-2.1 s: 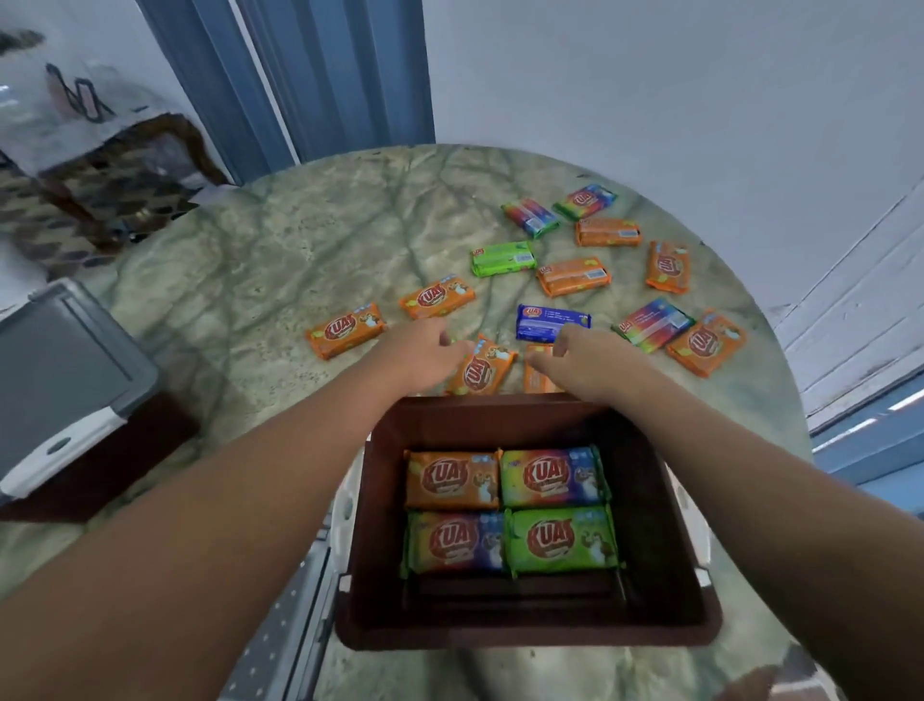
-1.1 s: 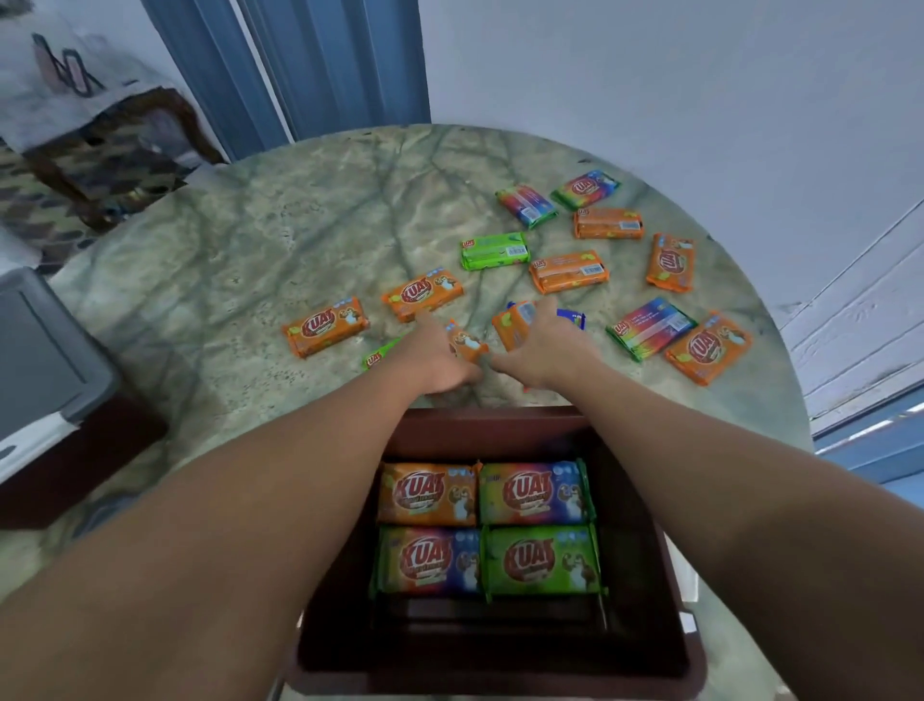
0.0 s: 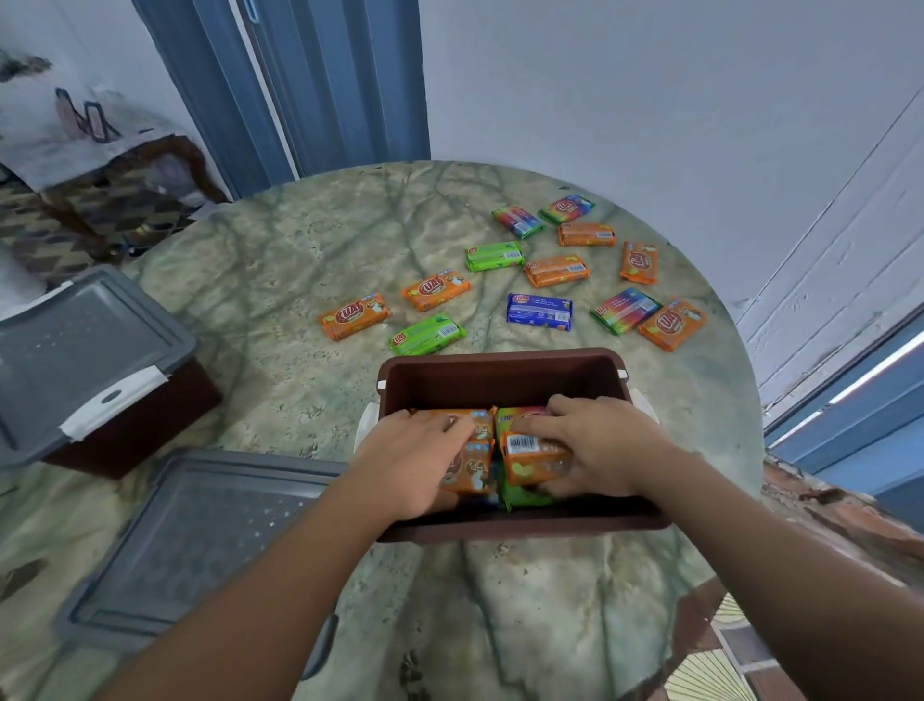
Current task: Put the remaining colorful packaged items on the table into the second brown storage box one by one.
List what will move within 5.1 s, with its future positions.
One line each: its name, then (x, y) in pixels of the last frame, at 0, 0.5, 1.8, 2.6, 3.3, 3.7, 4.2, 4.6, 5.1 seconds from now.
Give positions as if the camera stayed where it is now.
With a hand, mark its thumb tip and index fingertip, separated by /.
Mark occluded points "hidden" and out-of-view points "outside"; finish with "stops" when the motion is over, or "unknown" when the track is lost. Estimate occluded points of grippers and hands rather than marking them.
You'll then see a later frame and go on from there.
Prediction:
open brown storage box: (508, 445) (508, 445) (508, 445) (508, 445) (508, 445) (508, 445) (508, 445) (512, 448) (500, 426)
orange soap packet: (459, 465) (463, 475) (463, 482) (460, 483) (461, 481) (462, 480) (464, 477) (431, 461) (431, 461)
orange soap packet: (537, 457) (540, 465) (537, 457) (529, 445) (527, 473) (533, 477) (532, 479) (507, 431) (507, 431)
left hand: (466, 492)/(469, 424) (467, 479)/(467, 433) (441, 476)/(463, 463) (457, 487)/(454, 469) (456, 472)/(465, 454) (457, 474)/(472, 454) (484, 463)/(472, 439) (450, 385)/(425, 351) (416, 361)/(397, 349)
right hand: (535, 482)/(510, 412) (541, 494)/(526, 425) (533, 434)/(517, 423) (539, 438)/(545, 390) (530, 499)/(508, 434) (518, 510)/(523, 446) (509, 461)/(527, 425) (553, 384)/(574, 344) (527, 350)/(546, 325)

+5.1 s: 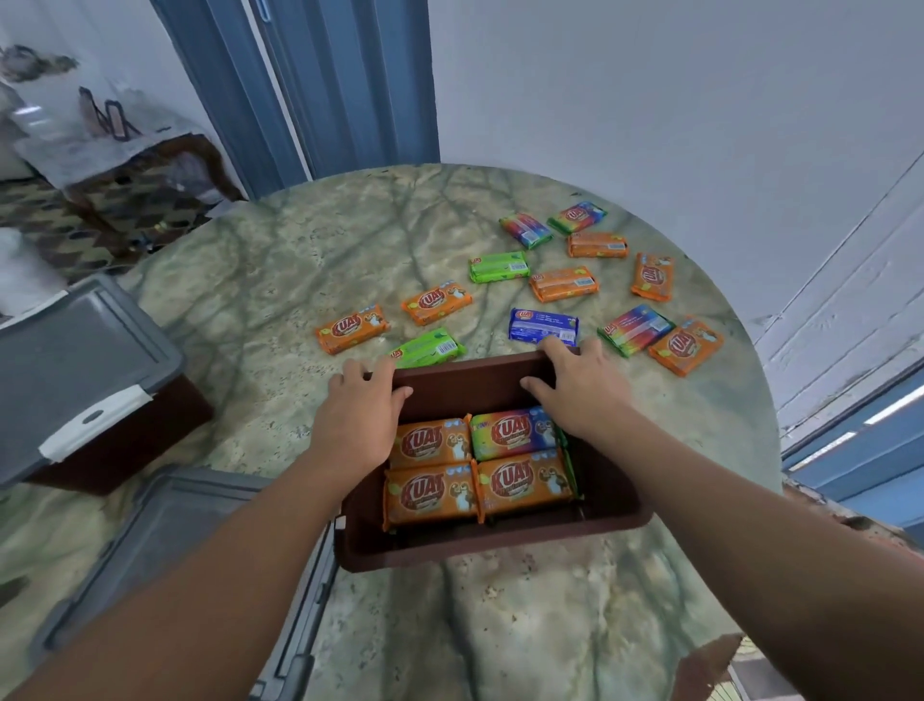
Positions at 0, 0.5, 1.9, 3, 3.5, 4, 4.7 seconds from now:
open brown storage box: (491, 460) (466, 437) stops
orange soap packet: (352, 328) (352, 328) (358, 313) (423, 421) stops
green soap packet: (426, 348) (426, 348) (409, 300) (486, 412) (485, 415) (485, 412) (478, 397)
left hand: (406, 385)/(387, 371) (387, 373)/(365, 365) (376, 330)/(340, 311) (438, 443)/(426, 382) (417, 435)/(417, 392) (422, 427)/(419, 393) (419, 434)/(416, 400)
right hand: (524, 376)/(545, 349) (484, 349)/(514, 333) (401, 328)/(419, 289) (487, 442)/(479, 380) (485, 438)/(478, 378) (486, 434)/(479, 377) (485, 378)/(479, 365)

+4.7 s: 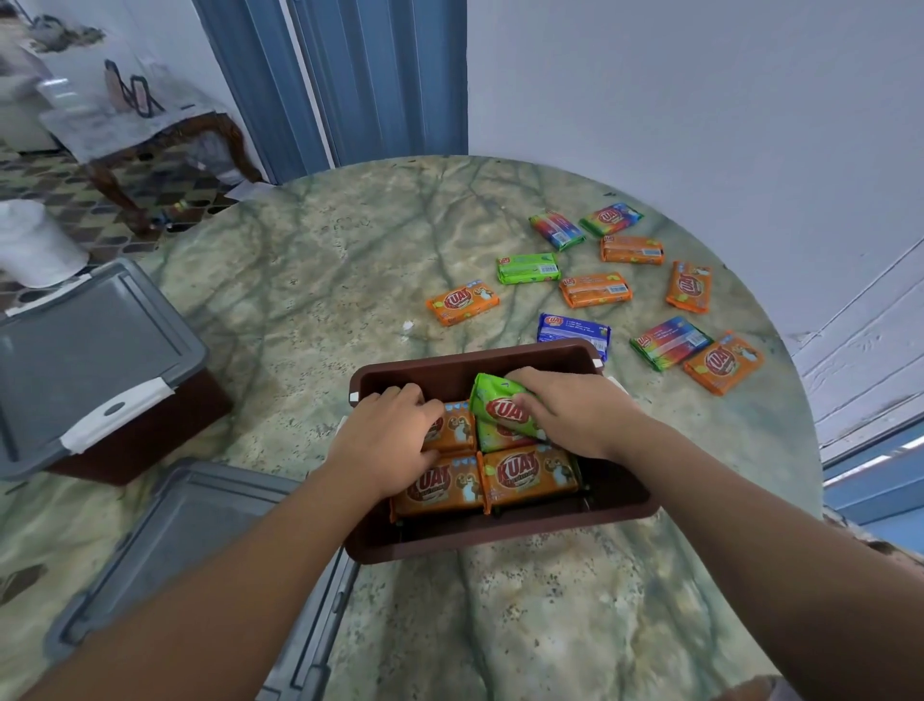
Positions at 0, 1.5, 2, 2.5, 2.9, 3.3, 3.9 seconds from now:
open brown storage box: (492, 449) (495, 450) (521, 434) (542, 420) stops
orange soap packet: (446, 429) (494, 392) stops
green soap packet: (507, 408) (574, 403) stops
orange soap packet: (462, 302) (462, 302) (462, 302) (462, 302) (462, 302) (481, 296) (492, 259)
blue soap packet: (573, 334) (573, 334) (573, 334) (573, 334) (573, 334) (559, 332) (562, 262)
left hand: (445, 444)/(443, 408) (418, 396)/(363, 365) (404, 366)/(400, 348) (455, 348)/(439, 338) (484, 285)/(482, 295) (483, 327)/(463, 293) (509, 285)/(472, 253)
right hand: (518, 391)/(510, 375) (566, 368)/(584, 351) (617, 369)/(621, 354) (631, 361)/(654, 344) (563, 314)/(564, 298) (563, 354)/(564, 319) (548, 275)/(571, 257)

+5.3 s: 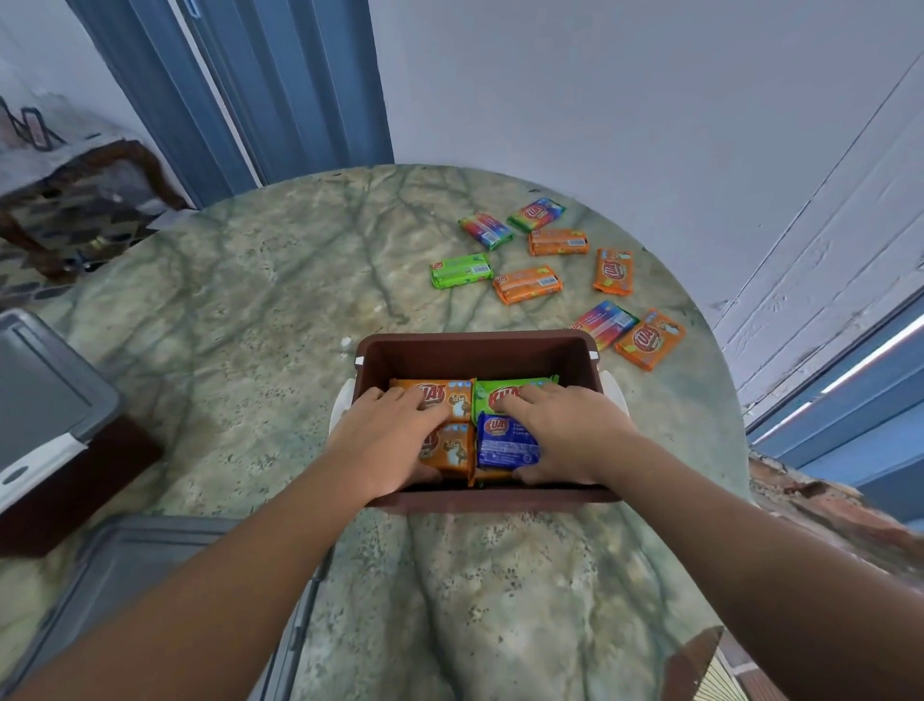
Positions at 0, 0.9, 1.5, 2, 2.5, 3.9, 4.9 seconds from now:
open brown storage box: (481, 421) (481, 421) (481, 421) (481, 422) (559, 418) (627, 412) (627, 412)
orange soap packet: (440, 448) (439, 447) (440, 447) (527, 439) stops
blue soap packet: (510, 442) (508, 444) (511, 448) (628, 448) stops
rainbow soap packet: (605, 322) (605, 322) (605, 322) (605, 322) (605, 322) (605, 322) (593, 276)
orange soap packet: (650, 340) (650, 340) (650, 340) (650, 340) (650, 340) (650, 340) (632, 302)
left hand: (451, 469)/(450, 404) (453, 462)/(453, 414) (462, 436)/(440, 394) (372, 376)/(355, 376) (441, 366)/(427, 363) (609, 294)/(601, 295) (617, 301)/(572, 270)
right hand: (506, 473)/(495, 398) (498, 432)/(487, 396) (498, 420)/(510, 375) (572, 379)/(585, 369) (650, 387)/(658, 374) (675, 317)/(666, 313) (637, 329)/(642, 274)

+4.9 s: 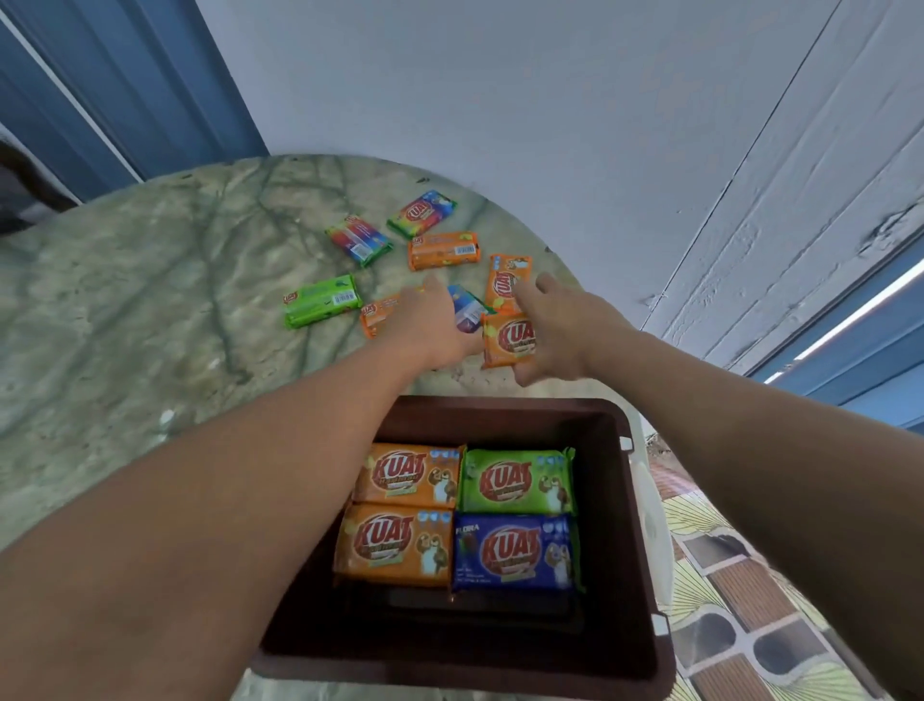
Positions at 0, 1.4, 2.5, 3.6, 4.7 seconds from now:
open brown storage box: (474, 543) (474, 543) (474, 543) (472, 516) (477, 404)
rainbow soap packet: (465, 306) (440, 466) (426, 460) (407, 409) (407, 409)
orange soap packet: (514, 338) (505, 477) (503, 480) (489, 361) (489, 361)
left hand: (491, 343)/(439, 301) (419, 497)/(416, 457) (414, 502)/(427, 452) (387, 403)/(369, 389) (368, 331)/(358, 343)
right hand: (515, 380)/(520, 304) (483, 521)/(488, 430) (482, 527)/(490, 436) (522, 397)/(525, 374) (476, 280)/(495, 313)

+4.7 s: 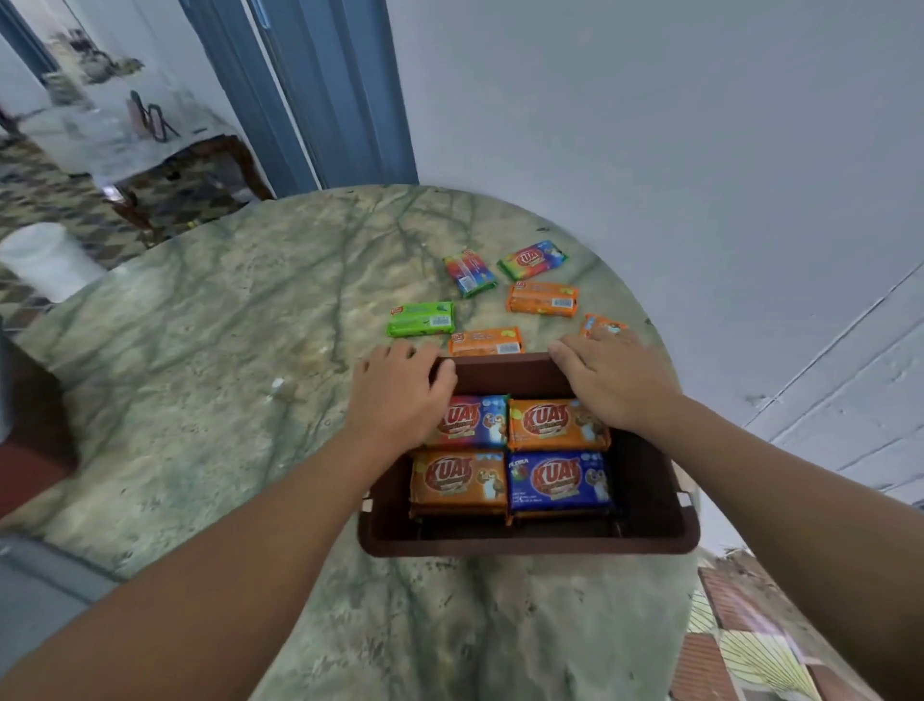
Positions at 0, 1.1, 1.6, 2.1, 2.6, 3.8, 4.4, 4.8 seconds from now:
orange soap packet: (485, 343) (500, 325) (457, 314) (474, 437) (468, 455) (470, 475) stops
orange soap packet: (603, 328) (576, 329) (540, 287) (559, 446) (556, 451) (552, 451) (551, 469) (548, 473)
left hand: (447, 361)/(437, 368) (507, 356)/(480, 313) (469, 351)/(441, 297) (478, 469)/(468, 408) (470, 434)/(471, 422) (481, 498)/(486, 433) stops
right hand: (556, 340)/(567, 374) (558, 342)/(609, 303) (526, 328)/(556, 253) (555, 497)/(543, 406) (548, 503)/(538, 409) (543, 436)/(549, 388) (532, 517)/(533, 430) (522, 518)/(532, 431)

